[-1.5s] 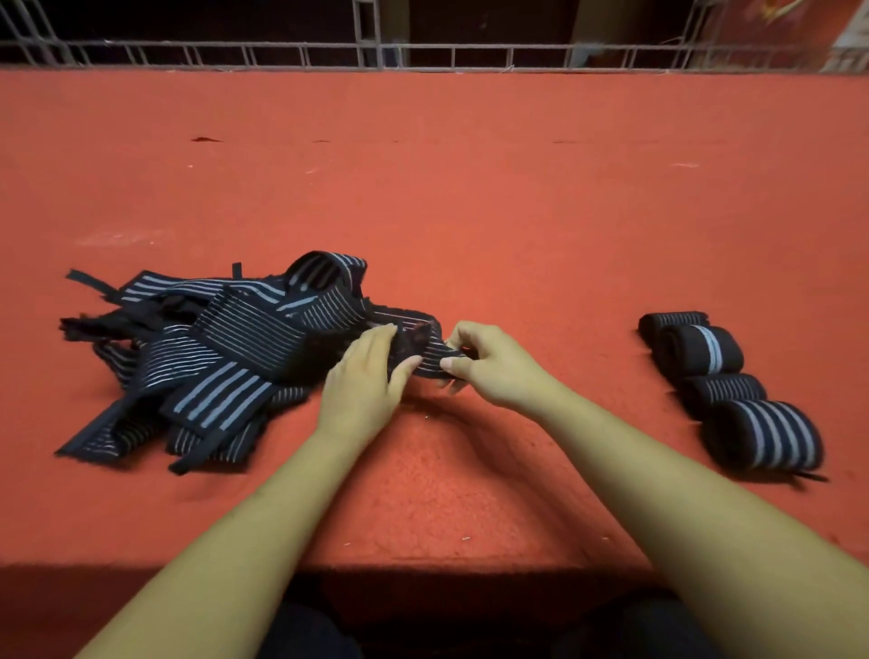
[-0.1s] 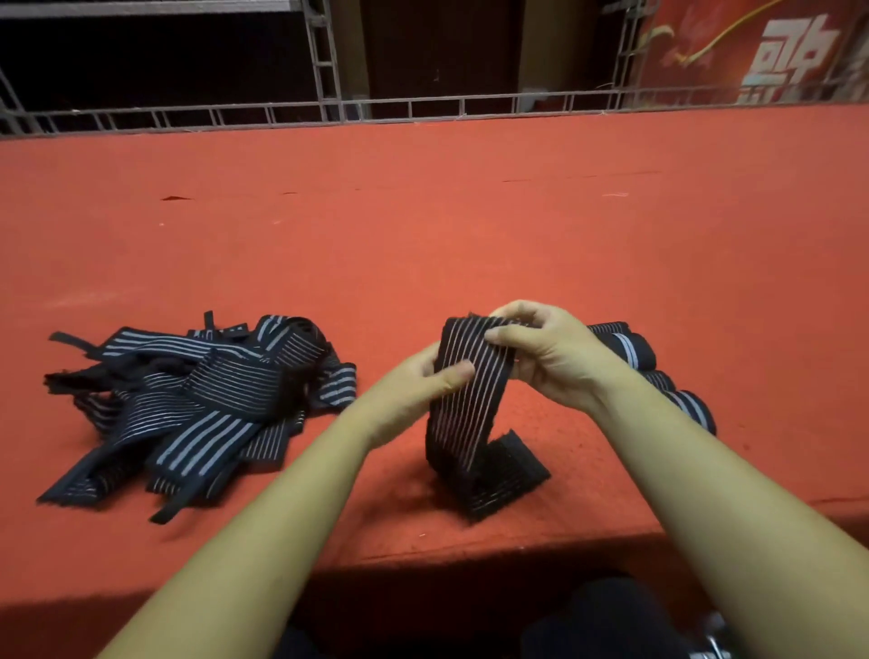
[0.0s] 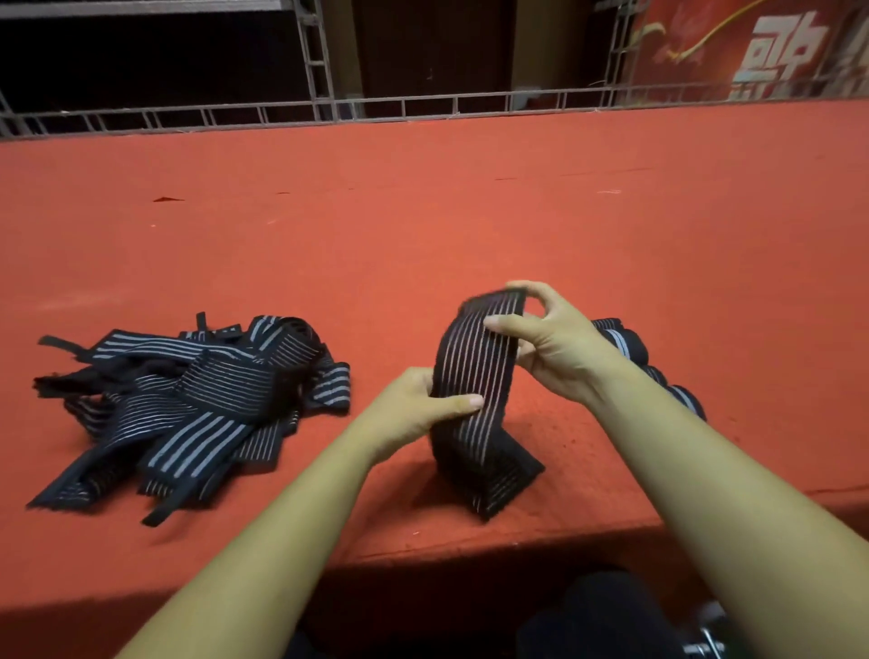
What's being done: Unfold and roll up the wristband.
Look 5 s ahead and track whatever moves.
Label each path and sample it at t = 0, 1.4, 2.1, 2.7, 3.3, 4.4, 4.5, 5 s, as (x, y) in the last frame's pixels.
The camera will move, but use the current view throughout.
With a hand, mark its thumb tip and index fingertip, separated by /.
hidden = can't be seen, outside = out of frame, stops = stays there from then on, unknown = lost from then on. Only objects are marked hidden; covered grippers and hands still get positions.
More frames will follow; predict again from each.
black thin-striped wristband: (472, 397) (452, 376) (465, 380) (460, 433) (456, 429) (457, 452) stops
black wide-striped wrist wrap: (327, 387) (327, 387) (327, 387) (327, 387) (327, 387) (315, 383) stops
left hand: (477, 397)/(480, 389) (434, 357)/(429, 337) (457, 406)/(460, 354) (447, 445)/(444, 431) (443, 456)/(449, 444) (290, 426)/(292, 393) (290, 425)/(285, 388) (286, 419)/(272, 385)
right hand: (487, 324)/(496, 292) (495, 350)/(488, 331) (504, 282)/(511, 286) (485, 312)/(490, 309) (466, 362)/(465, 344) (323, 385)/(350, 392) (323, 386)/(337, 394) (390, 376)/(385, 368)

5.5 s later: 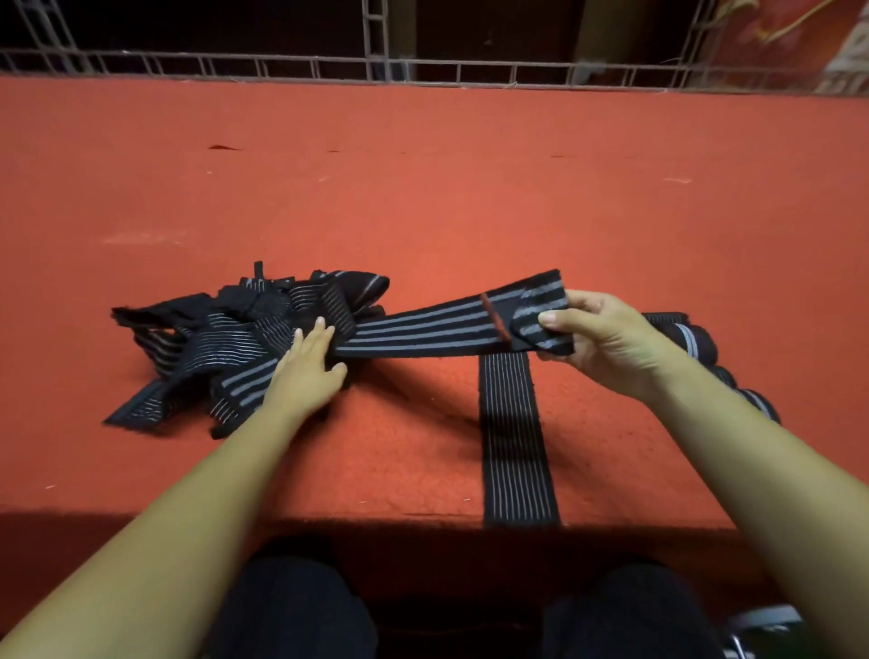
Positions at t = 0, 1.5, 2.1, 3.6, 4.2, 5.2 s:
black wide-striped wrist wrap: (434, 330) (515, 368) (519, 364) (581, 398) (607, 398) (585, 398)
left hand: (339, 367)/(329, 329) (475, 360)/(469, 362) (512, 362)/(511, 343) (540, 456)/(548, 461) (573, 433)/(566, 396) (571, 424)/(567, 413)
right hand: (537, 326)/(522, 308) (573, 292)/(567, 291) (559, 295)/(558, 291) (581, 274)/(585, 264) (597, 293)/(601, 291) (552, 327)/(553, 315)

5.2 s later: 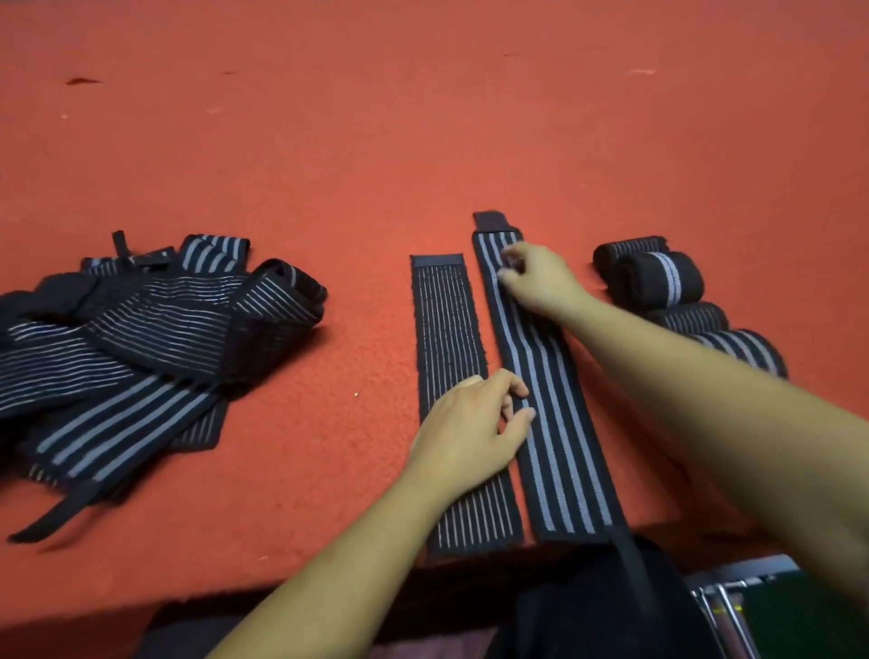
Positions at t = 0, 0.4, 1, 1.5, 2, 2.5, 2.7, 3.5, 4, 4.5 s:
black wide-striped wrist wrap: (546, 380) (519, 371) stops
black wide-striped wrist wrap with velcro patch: (119, 428) (119, 428) (74, 442) (182, 429) (318, 428) (364, 404) (382, 372) (445, 393) (440, 403) (445, 383)
black thin-striped wristband with velcro end: (197, 323) (197, 323) (197, 323) (185, 344) (225, 354) (271, 362) (245, 392) (196, 468) stops
left hand: (533, 405)/(527, 391) (507, 405)/(509, 398) (186, 385)/(157, 354) (166, 383)/(160, 393) (262, 376)/(234, 342) (317, 361)/(306, 346) (229, 332)/(233, 357) (375, 415)/(369, 409) (349, 375)/(358, 402) (367, 404)/(379, 408)
right hand: (504, 274)/(505, 258) (522, 368)/(520, 334) (351, 370)/(384, 299) (217, 386)/(230, 412) (326, 388)/(345, 357) (371, 369)/(365, 377) (422, 323)/(400, 313) (466, 333)/(455, 334) (449, 382)/(455, 388) (441, 343)/(460, 335)

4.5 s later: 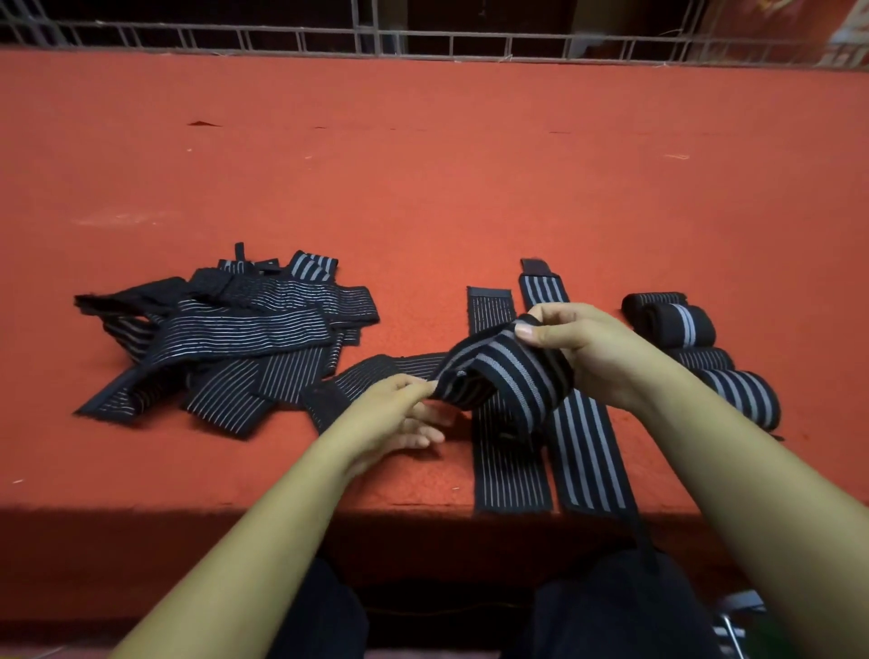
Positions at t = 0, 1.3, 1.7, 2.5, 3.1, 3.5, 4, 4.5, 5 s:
black wide-striped wrist wrap with velcro patch: (505, 370) (486, 344) (470, 368) (508, 326) (488, 385) (517, 343) (543, 362) (599, 381) (588, 384)
left hand: (439, 385)/(444, 392) (463, 327)/(484, 335) (443, 382)/(458, 357) (507, 315)/(509, 317) (500, 341)/(508, 322) (512, 394)/(524, 367) (505, 427)/(528, 412) (577, 469)/(564, 473) (578, 479)/(572, 395)
right hand: (510, 336)/(521, 335) (473, 353)/(473, 350) (506, 327)/(509, 332) (527, 229)/(527, 243) (547, 294)/(536, 298) (555, 275)/(560, 250) (585, 278)/(593, 263) (626, 279)/(627, 262) (600, 294)/(599, 281)

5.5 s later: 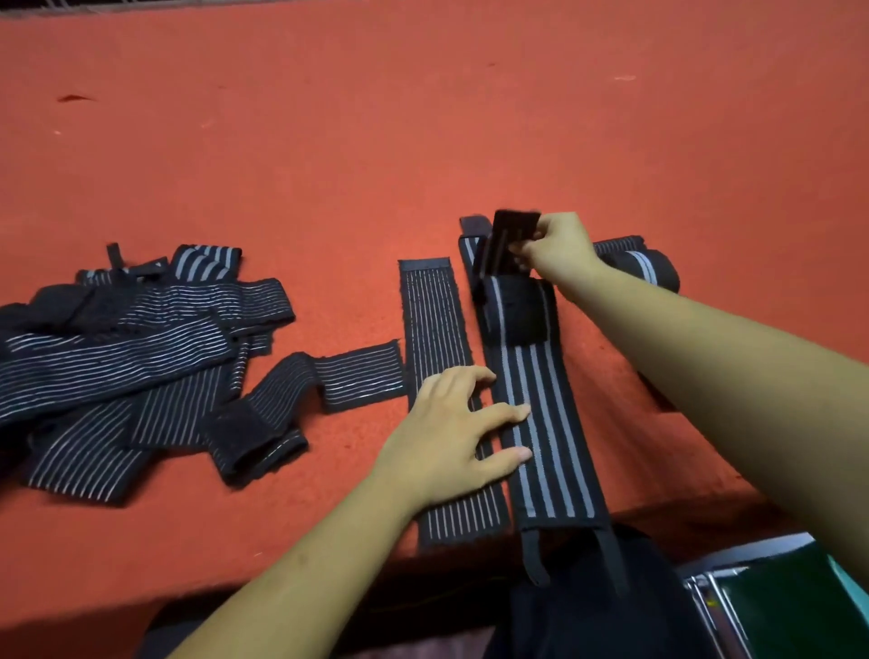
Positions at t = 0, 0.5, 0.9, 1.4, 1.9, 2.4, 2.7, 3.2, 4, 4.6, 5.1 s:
black wide-striped wrist wrap: (471, 251) (471, 251) (521, 343) (560, 345) (577, 430) (576, 425) (568, 429) (539, 453) (624, 435) (661, 410) (647, 368)
black wide-striped wrist wrap with velcro patch: (532, 374) (529, 368) (514, 322) (537, 308) (553, 382) (552, 378) (545, 382) (516, 412) (590, 387) (625, 365) (614, 329)
left hand: (527, 448)/(526, 405) (523, 448)/(522, 412) (524, 449)/(526, 409) (477, 357)/(487, 356) (485, 296)/(530, 283) (482, 307)/(509, 267) (487, 314)/(518, 288) (494, 214)/(548, 233) (531, 254)/(592, 266) (634, 231)/(614, 242) (576, 259)/(589, 216)
right hand: (516, 253)/(510, 250) (488, 237)/(493, 234) (493, 148)/(496, 148) (534, 94)/(525, 104) (579, 298)/(562, 293) (571, 283)/(552, 300) (565, 284)/(570, 319) (516, 339)/(513, 356) (635, 263)/(615, 253) (652, 268)/(642, 204) (629, 273)/(646, 159)

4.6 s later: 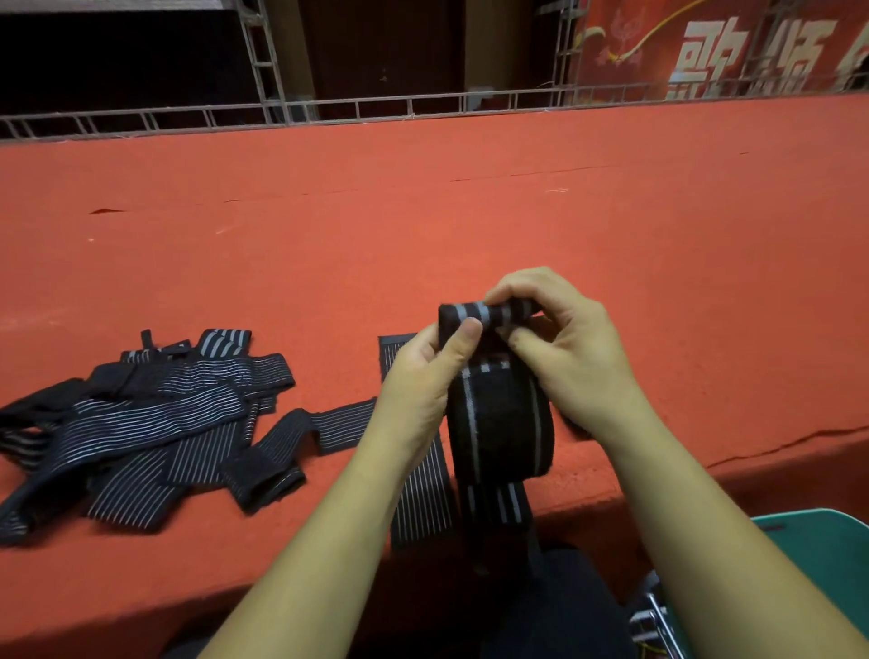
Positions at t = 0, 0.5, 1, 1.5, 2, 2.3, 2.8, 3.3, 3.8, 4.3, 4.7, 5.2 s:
black wide-striped wrist wrap: (496, 401) (490, 382) (485, 377) (494, 377) (482, 365) (494, 360) (478, 354) (495, 366) (494, 353) (511, 278) (519, 294) (515, 302)
black wide-striped wrist wrap with velcro patch: (496, 387) (490, 368) (484, 363) (494, 363) (482, 358) (494, 355) (478, 350) (495, 366) (494, 353) (511, 278) (519, 294) (515, 302)
left hand: (485, 318)/(491, 322) (469, 331)/(474, 309) (472, 333)/(456, 281) (485, 330)/(486, 301) (462, 358)/(444, 292) (475, 356)/(471, 300) (469, 358)/(439, 309) (472, 374)/(480, 342) (480, 359)/(471, 341) (507, 292)/(492, 271) (519, 303)/(503, 289) (454, 296)/(441, 296)
right hand: (508, 335)/(487, 305) (490, 337)/(492, 283) (485, 324)/(499, 284) (497, 355)/(506, 304) (494, 337)/(510, 280) (499, 354)/(507, 292) (499, 334)/(498, 299) (507, 396)/(511, 336) (497, 352)/(504, 322) (519, 277)/(516, 258) (525, 291)/(526, 280) (519, 280)/(523, 274)

